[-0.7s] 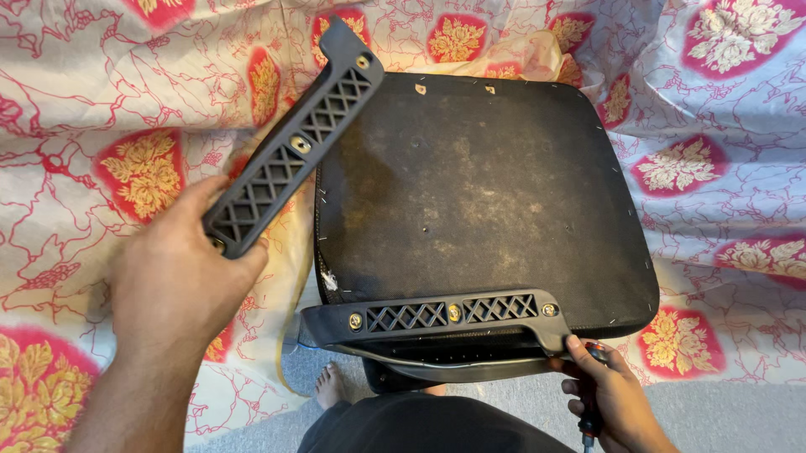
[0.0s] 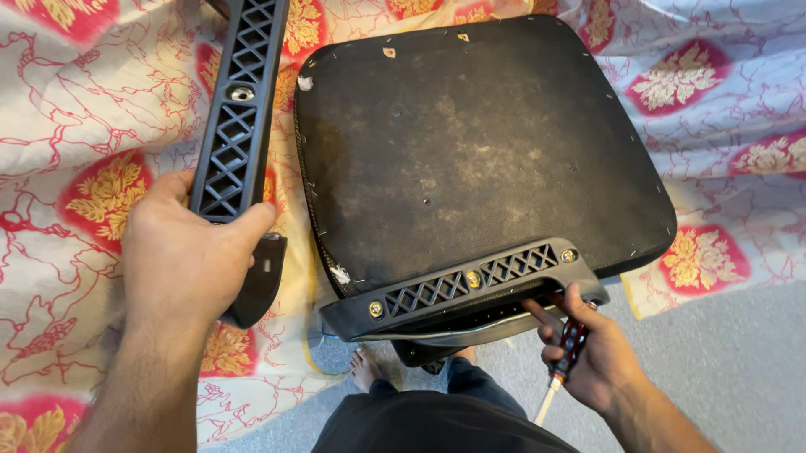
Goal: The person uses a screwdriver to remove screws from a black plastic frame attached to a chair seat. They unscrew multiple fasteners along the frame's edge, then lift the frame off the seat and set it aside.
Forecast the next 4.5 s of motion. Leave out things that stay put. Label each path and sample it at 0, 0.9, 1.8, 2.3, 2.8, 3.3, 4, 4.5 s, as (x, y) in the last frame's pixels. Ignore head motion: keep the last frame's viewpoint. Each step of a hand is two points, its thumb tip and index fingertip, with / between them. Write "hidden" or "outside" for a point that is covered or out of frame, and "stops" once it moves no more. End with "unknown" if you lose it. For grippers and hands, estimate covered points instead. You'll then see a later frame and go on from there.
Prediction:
black plastic lattice armrest frame: (242, 113) (212, 116) (236, 126) (295, 111) (187, 67) (221, 68) (289, 69) (287, 84)
black chair seat with attached armrest: (479, 164) (453, 189) (517, 280) (522, 254) (486, 210) (353, 210) (497, 141) (505, 132)
screwdriver with red and black handle: (563, 360) (485, 331) (656, 321) (759, 315) (722, 204) (664, 26) (668, 62) (670, 75)
left hand: (263, 209)/(229, 194) (238, 206)/(213, 201) (260, 205)/(228, 197) (304, 190)/(279, 164) (233, 134)/(225, 104) (261, 148)/(253, 117) (306, 155)/(299, 131) (311, 172)/(301, 149)
right hand: (580, 287)/(548, 296) (522, 262)/(514, 256) (705, 313)/(678, 307) (734, 313)/(707, 298) (714, 287)/(697, 282) (632, 82)/(614, 42) (655, 79)/(643, 75) (627, 114)/(657, 56)

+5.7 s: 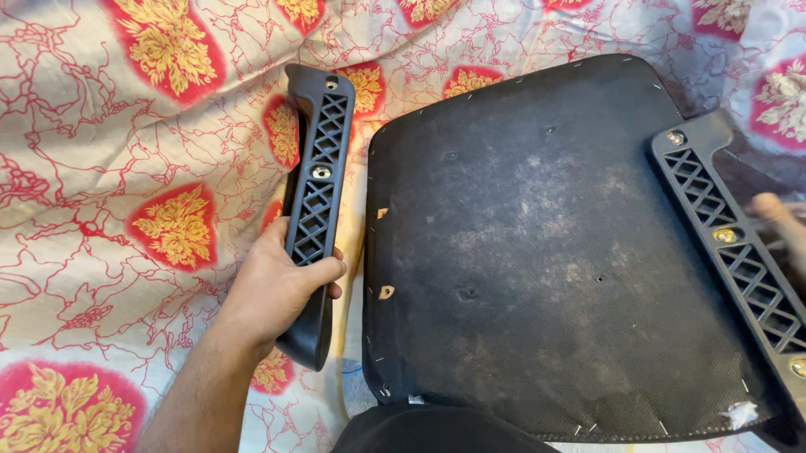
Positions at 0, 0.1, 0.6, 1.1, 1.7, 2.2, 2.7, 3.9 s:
black plastic lattice armrest frame: (317, 186) (312, 184) (300, 180) (295, 192) (294, 192) (286, 195) (294, 233) (422, 208)
black chair seat with attached armrest: (554, 245) (554, 245) (554, 245) (559, 242) (553, 256) (533, 292) (534, 289) (605, 257)
left hand: (342, 265)/(326, 239) (339, 260)/(323, 231) (338, 254)/(321, 233) (331, 263)/(317, 243) (327, 270)/(312, 244) (318, 274)/(303, 248) (341, 313)/(323, 289) (443, 245)/(409, 193)
right hand: (742, 248)/(714, 253) (735, 276)/(707, 277) (612, 395)/(583, 388) (634, 333)/(617, 318) (605, 334)/(613, 326) (501, 387)/(491, 364) (571, 379)/(548, 346) (578, 347)/(551, 304)

